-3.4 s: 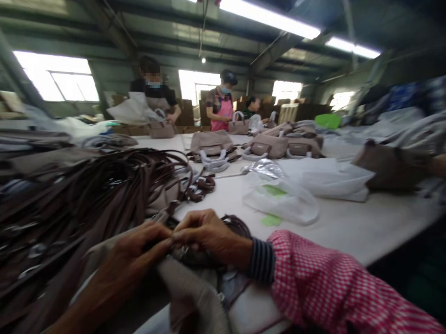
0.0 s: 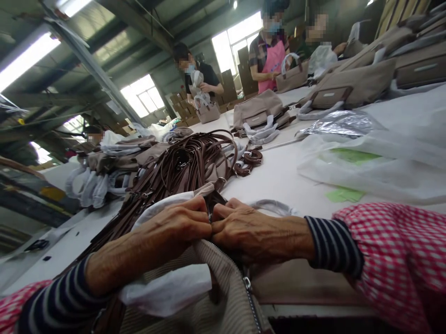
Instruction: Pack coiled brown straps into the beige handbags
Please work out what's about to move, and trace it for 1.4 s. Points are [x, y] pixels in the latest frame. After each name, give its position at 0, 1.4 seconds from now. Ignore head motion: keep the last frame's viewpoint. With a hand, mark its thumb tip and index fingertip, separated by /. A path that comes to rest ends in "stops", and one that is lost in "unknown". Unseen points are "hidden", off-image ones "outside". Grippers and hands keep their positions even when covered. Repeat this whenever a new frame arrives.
beige corduroy handbag: [199, 278] [202, 266]
left hand: [214, 230]/[203, 253] [220, 217]/[223, 224]
right hand: [222, 252]/[228, 251] [223, 250]/[213, 232]

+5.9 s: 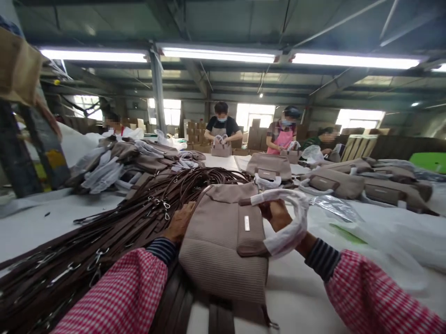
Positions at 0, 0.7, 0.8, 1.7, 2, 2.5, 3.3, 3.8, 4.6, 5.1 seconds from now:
beige corduroy handbag: [224, 239] [235, 235] [231, 235] [226, 278] [230, 280] [225, 278] [226, 279] [233, 281] [255, 301] [240, 306]
left hand: [202, 218]/[201, 210] [299, 262]/[287, 263] [280, 231]/[269, 240] [231, 232]/[242, 226] [253, 231]/[247, 228] [256, 230]/[246, 220] [236, 219]/[243, 218] [252, 236]/[266, 236] [256, 236]/[258, 252] [252, 241]/[253, 257]

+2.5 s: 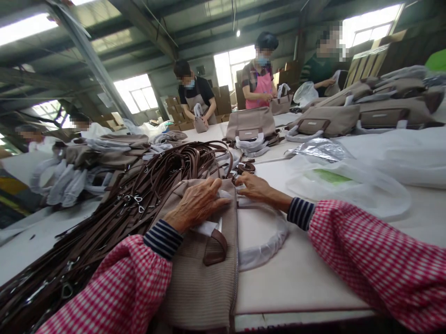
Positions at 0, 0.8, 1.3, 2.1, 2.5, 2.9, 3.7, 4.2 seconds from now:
beige corduroy handbag: [202, 250] [198, 254] [199, 257] [212, 276] [207, 277] [215, 276] [213, 272] [214, 272]
left hand: [228, 200]/[219, 192] [208, 193]/[217, 190] [221, 208]/[236, 204] [214, 211]/[219, 226] [215, 215]/[218, 230] [213, 215]/[217, 228] [210, 211]/[217, 223] [211, 212]/[216, 223]
right hand: [239, 191]/[236, 190] [240, 211]/[242, 216] [248, 234]/[233, 230] [267, 238]/[271, 251] [237, 213]/[236, 215] [236, 210]/[233, 211] [218, 206]/[223, 209] [225, 204]/[227, 207]

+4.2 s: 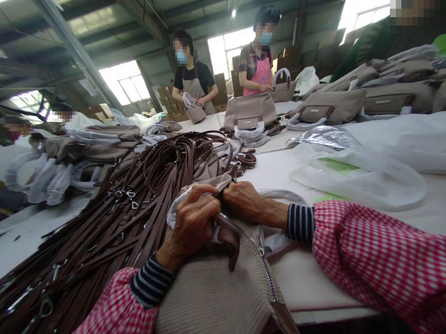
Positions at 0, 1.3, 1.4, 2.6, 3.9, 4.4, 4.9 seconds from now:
beige corduroy handbag: [216, 269] [206, 266] [207, 267] [210, 267] [210, 244] [210, 243] [211, 247]
left hand: [210, 206]/[217, 218] [218, 217]/[223, 220] [217, 215]/[227, 217] [209, 222]/[217, 227] [221, 232]/[218, 236] [218, 231]/[221, 231] [219, 231]/[218, 233]
right hand: [225, 197]/[227, 200] [240, 224]/[239, 229] [239, 224]/[239, 228] [237, 230]/[227, 222] [341, 200]/[339, 203] [342, 201]/[341, 205] [353, 199]/[351, 209]

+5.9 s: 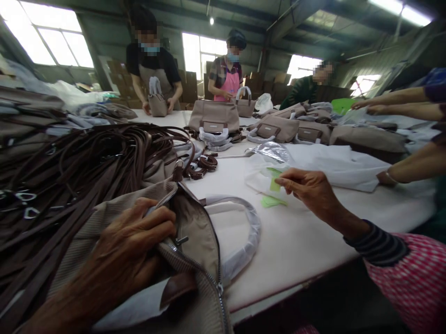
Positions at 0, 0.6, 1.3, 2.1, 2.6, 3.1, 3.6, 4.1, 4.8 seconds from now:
beige corduroy handbag: [150, 264] [157, 282] [160, 283] [160, 281] [159, 291] [159, 282] [159, 283] [161, 282] [161, 247]
small green paper tag: [276, 182] [178, 216] [179, 219] [179, 223] [180, 220] hidden hidden hidden hidden
left hand: [167, 239]/[173, 244] [165, 241]/[179, 241] [164, 244]/[174, 245] [165, 239]/[173, 243] [159, 242]/[167, 246] [153, 247]/[164, 246] [155, 246]/[163, 248] [159, 242]/[165, 246] [171, 205]/[190, 202]
right hand: [275, 179]/[280, 184] [182, 219]/[178, 220] [181, 230]/[177, 233] [191, 244]/[191, 244] [189, 231]/[190, 232] [188, 230]/[188, 235] [186, 234]/[186, 240] [179, 212]/[181, 215] [185, 211]/[177, 205]

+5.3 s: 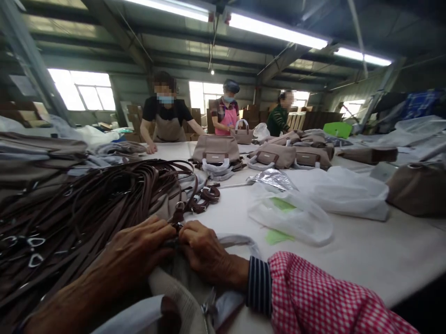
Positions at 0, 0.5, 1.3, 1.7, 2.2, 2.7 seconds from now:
beige corduroy handbag: [164, 297] [162, 292] [160, 308] [159, 308] [161, 321] [157, 303]
coiled brown strap: [210, 194] [210, 194] [210, 194] [208, 195] [220, 213] [228, 262]
left hand: [170, 247]/[171, 252] [172, 247]/[176, 250] [174, 242]/[178, 248] [177, 241]/[176, 249] [173, 238]/[172, 245] [175, 239]/[172, 243]
right hand: [187, 248]/[183, 250] [185, 246]/[182, 252] [185, 242]/[181, 248] [213, 202]/[210, 196] [228, 224]/[216, 213] [260, 272]/[241, 268]

